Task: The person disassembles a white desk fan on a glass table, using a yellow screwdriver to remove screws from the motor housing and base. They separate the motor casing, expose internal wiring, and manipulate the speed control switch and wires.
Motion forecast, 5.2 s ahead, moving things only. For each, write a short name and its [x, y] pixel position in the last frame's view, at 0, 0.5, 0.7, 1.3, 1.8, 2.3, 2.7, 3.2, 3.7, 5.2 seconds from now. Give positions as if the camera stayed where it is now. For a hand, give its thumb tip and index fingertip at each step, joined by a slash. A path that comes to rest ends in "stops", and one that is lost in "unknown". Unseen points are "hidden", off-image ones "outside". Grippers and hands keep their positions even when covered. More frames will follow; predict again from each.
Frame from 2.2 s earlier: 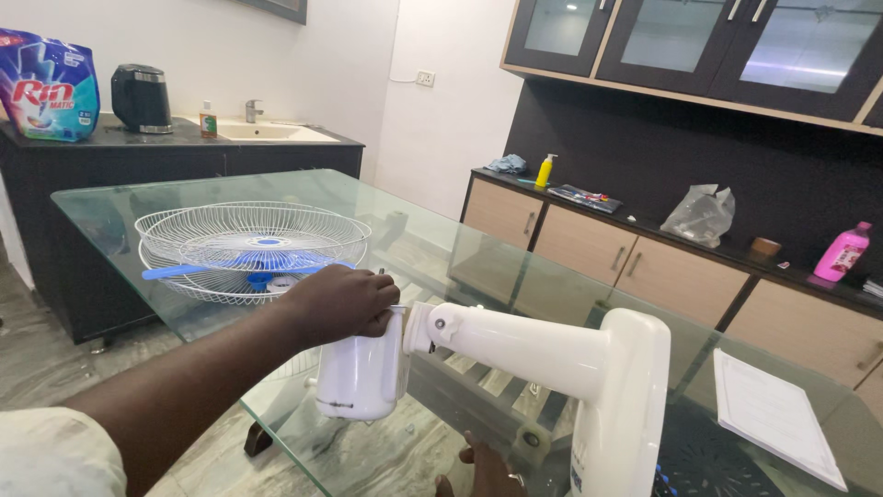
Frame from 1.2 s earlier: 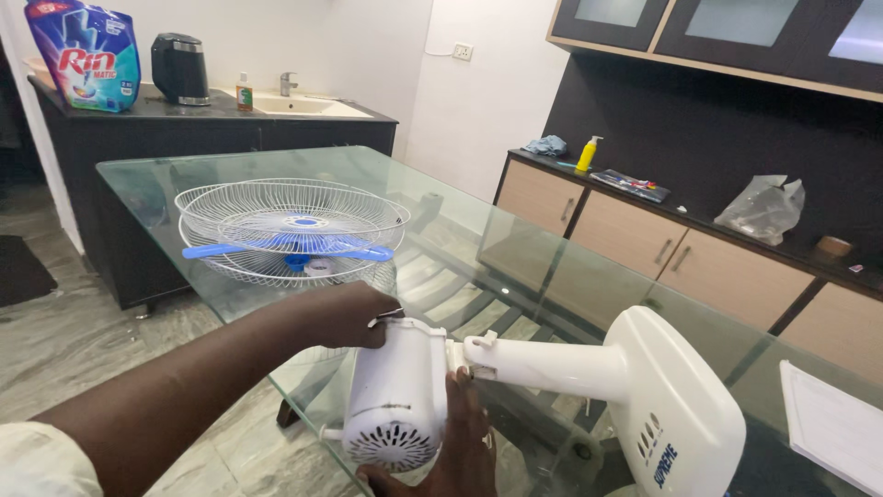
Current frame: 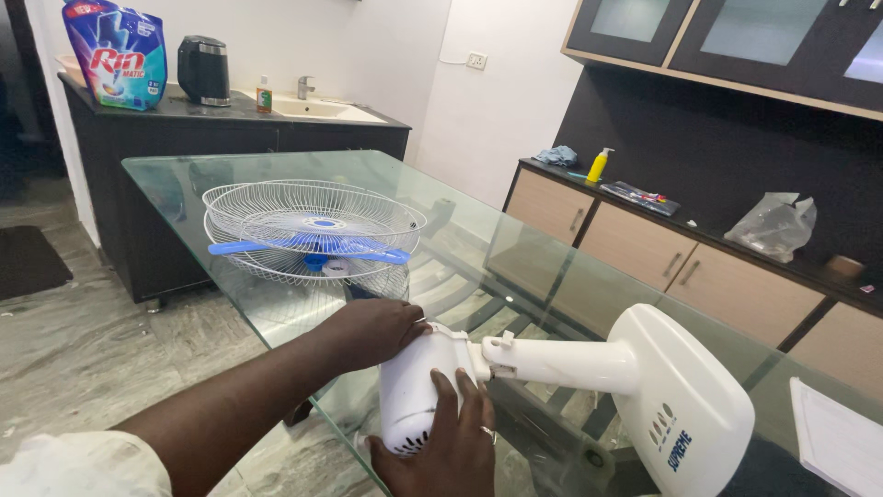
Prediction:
white desk fan body: [552, 363] [554, 340] [554, 331] [553, 329] [545, 320] [550, 335] [558, 334] [551, 331] [555, 338] [556, 340]
yellow screwdriver: [418, 322] [344, 428] [351, 436] [366, 431] [374, 419] [363, 414] [364, 414] [370, 411] [342, 326] [389, 285]
left hand: [426, 328]/[410, 329] [399, 359]/[405, 362] [402, 372]/[401, 351] [404, 363]/[402, 358] [406, 353]/[406, 355] [396, 347]/[401, 349] [396, 346]/[395, 350] [376, 347]/[384, 334] [342, 309]/[367, 304] [406, 314]/[390, 299]
right hand: [375, 439]/[442, 363] [428, 395]/[492, 308] [424, 363]/[482, 297] [414, 330]/[460, 297] [414, 278]/[460, 270] [408, 251]/[444, 241] [400, 253]/[429, 238] [400, 272]/[427, 232] stops

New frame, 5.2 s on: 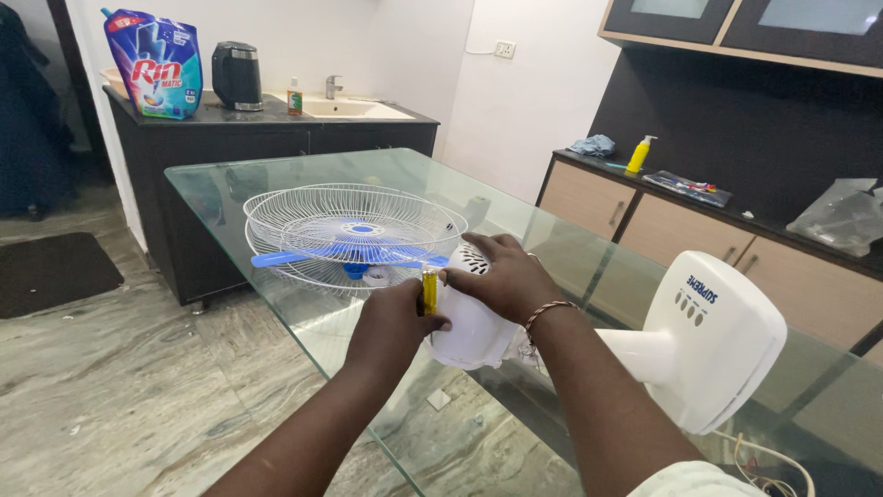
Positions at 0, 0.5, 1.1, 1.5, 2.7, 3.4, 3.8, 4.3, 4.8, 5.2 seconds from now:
yellow screwdriver: [429, 294] [439, 286] [442, 295] [407, 313] [425, 322] [418, 348] [399, 343] [442, 296] [436, 339] [437, 371]
left hand: [448, 325]/[430, 309] [454, 304]/[430, 309] [454, 307]/[433, 302] [425, 316]/[399, 321] [445, 330]/[422, 322] [431, 352]/[416, 341] [412, 343]/[398, 340] [463, 303]/[441, 302] [452, 343]/[433, 341] [448, 376]/[432, 365]

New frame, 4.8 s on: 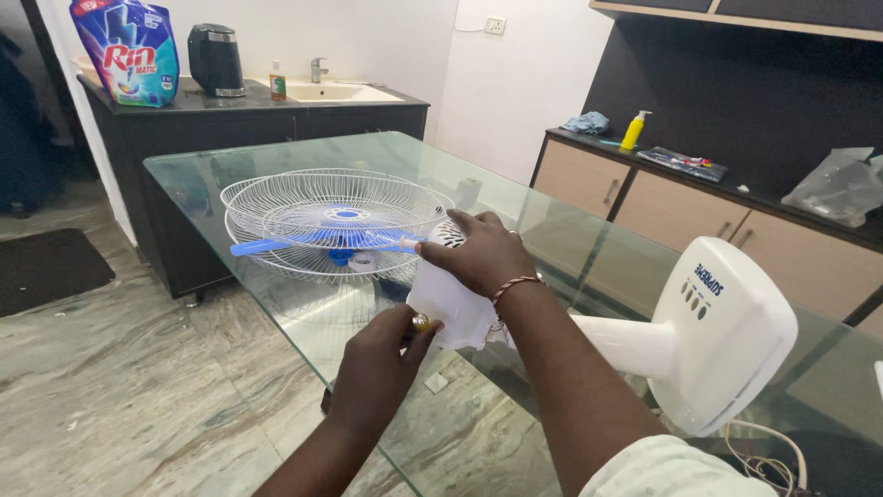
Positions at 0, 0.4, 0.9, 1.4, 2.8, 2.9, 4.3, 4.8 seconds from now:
yellow screwdriver: [421, 324] [422, 356] [425, 303] [424, 279] [419, 270] [405, 268] [383, 282] [403, 279]
left hand: [437, 328]/[418, 326] [434, 362]/[418, 351] [436, 309]/[414, 310] [443, 292]/[427, 298] [431, 275]/[413, 294] [422, 271]/[408, 296] [396, 273]/[398, 299] [422, 287]/[416, 300]

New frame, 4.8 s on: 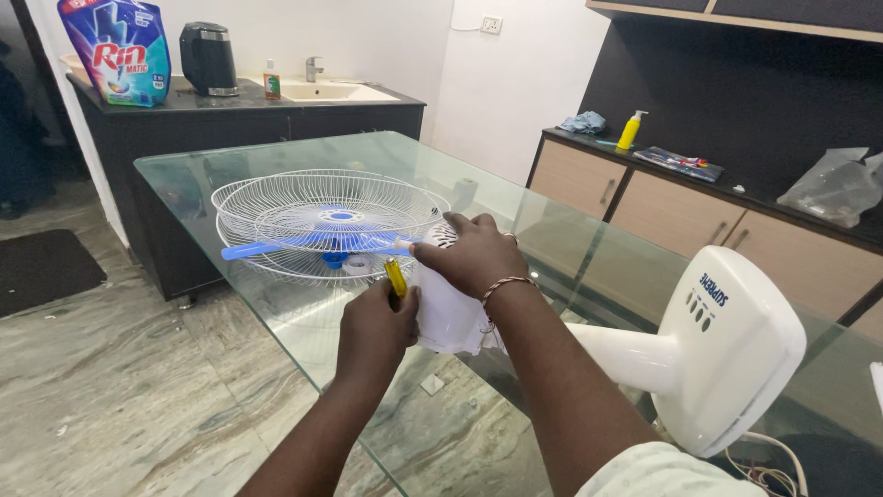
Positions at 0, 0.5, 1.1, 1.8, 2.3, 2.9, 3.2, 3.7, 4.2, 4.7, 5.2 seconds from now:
white desk fan body: [593, 349] [587, 349] [586, 350] [609, 360] [608, 359] [582, 349] [577, 345] [577, 348] [576, 350] [572, 344] [569, 361]
yellow screwdriver: [397, 282] [411, 319] [423, 214] [479, 237] [521, 266] [495, 317] [488, 312] [485, 310] [486, 313] [479, 370] [570, 388]
left hand: [417, 290]/[411, 303] [422, 324]/[410, 326] [444, 212]/[431, 219] [493, 240]/[476, 226] [506, 276]/[492, 236] [504, 281]/[493, 234] [505, 281]/[495, 236] [502, 280]/[497, 238] [500, 281]/[497, 239] [500, 284]/[494, 238] [480, 334]/[484, 250]
right hand: [411, 254]/[453, 217] [409, 253]/[453, 217] [437, 238]/[440, 220] [496, 223]/[487, 217] [542, 239]/[537, 235] [500, 293]/[510, 274] [501, 294]/[510, 275] [489, 299]/[502, 278] [490, 297]/[502, 281] [489, 336]/[491, 314] [548, 376]/[556, 375]

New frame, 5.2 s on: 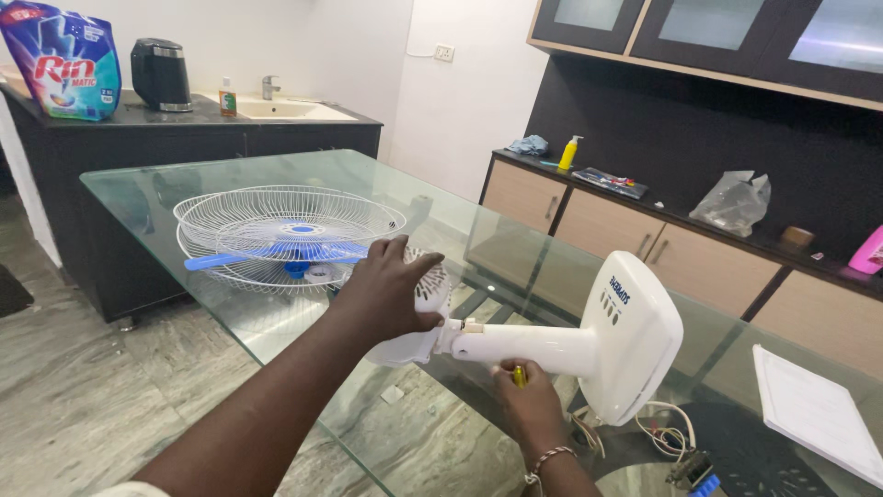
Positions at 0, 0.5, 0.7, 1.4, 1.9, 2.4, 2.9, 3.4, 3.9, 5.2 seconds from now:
white desk fan body: [513, 347] [505, 362] [507, 363] [512, 368] [516, 364] [512, 366] [510, 365] [533, 372] [520, 362] [494, 341]
yellow screwdriver: [519, 376] [572, 441] [562, 473] [516, 462] [494, 454] [514, 475] outside outside outside outside
wired speed switch with blue buttons: [697, 476] [697, 476] [697, 476] [697, 476] [697, 476] [697, 476] [697, 476] [697, 476] [697, 476] [707, 446]
left hand: [438, 328]/[440, 255] [413, 389]/[394, 314] [400, 417]/[383, 344] [415, 405]/[375, 354] [416, 406]/[376, 354] [418, 406]/[375, 356] [416, 403]/[377, 353] [553, 445]/[512, 365] [639, 448]/[597, 342] [569, 480]/[547, 384]
right hand: [499, 366]/[507, 366] [558, 375]/[552, 379] [542, 392]/[535, 400] [488, 438]/[497, 447] [479, 437]/[496, 437] [507, 463]/[501, 437] outside/[591, 486] outside/[634, 495] outside/[635, 491] [699, 451]/[700, 439]

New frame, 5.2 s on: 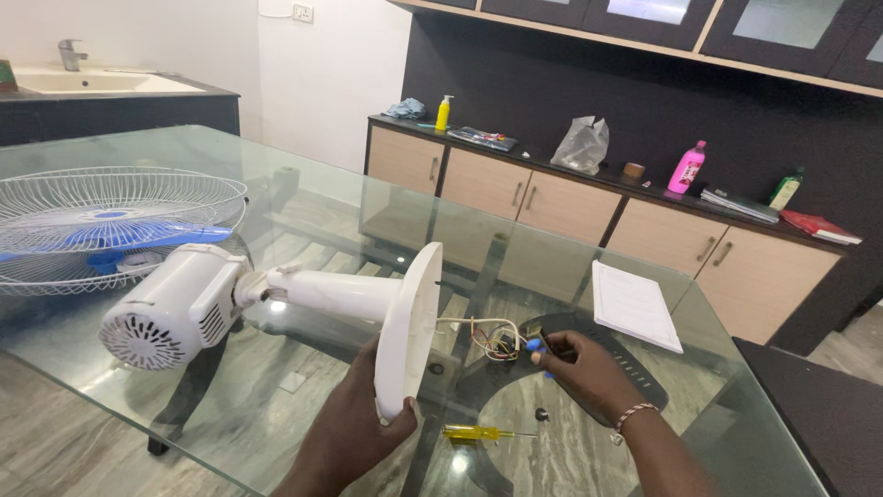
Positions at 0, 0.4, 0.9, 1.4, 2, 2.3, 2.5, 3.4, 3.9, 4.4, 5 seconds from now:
wired speed switch with blue buttons: [539, 352] [521, 319] [504, 308] [494, 306] [460, 316] [480, 315] [466, 336] [470, 359] [489, 349] [526, 351] [477, 347]
left hand: [408, 407]/[386, 326] [411, 405]/[388, 329] [403, 408]/[385, 332] [394, 412]/[379, 332] [390, 417]/[374, 331] [393, 417]/[375, 333] [396, 414]/[373, 332] [403, 411]/[371, 333] [403, 415]/[371, 336] [398, 413]/[369, 335] [394, 415]/[367, 336]
right hand: [532, 357]/[537, 348] [524, 308]/[517, 316] [520, 291]/[495, 298] [512, 300]/[484, 292] [473, 318]/[446, 309] [492, 317]/[461, 310] [478, 321]/[446, 321] [458, 382]/[485, 362] [467, 362]/[472, 370] [484, 340]/[494, 334] [443, 311]/[453, 316]

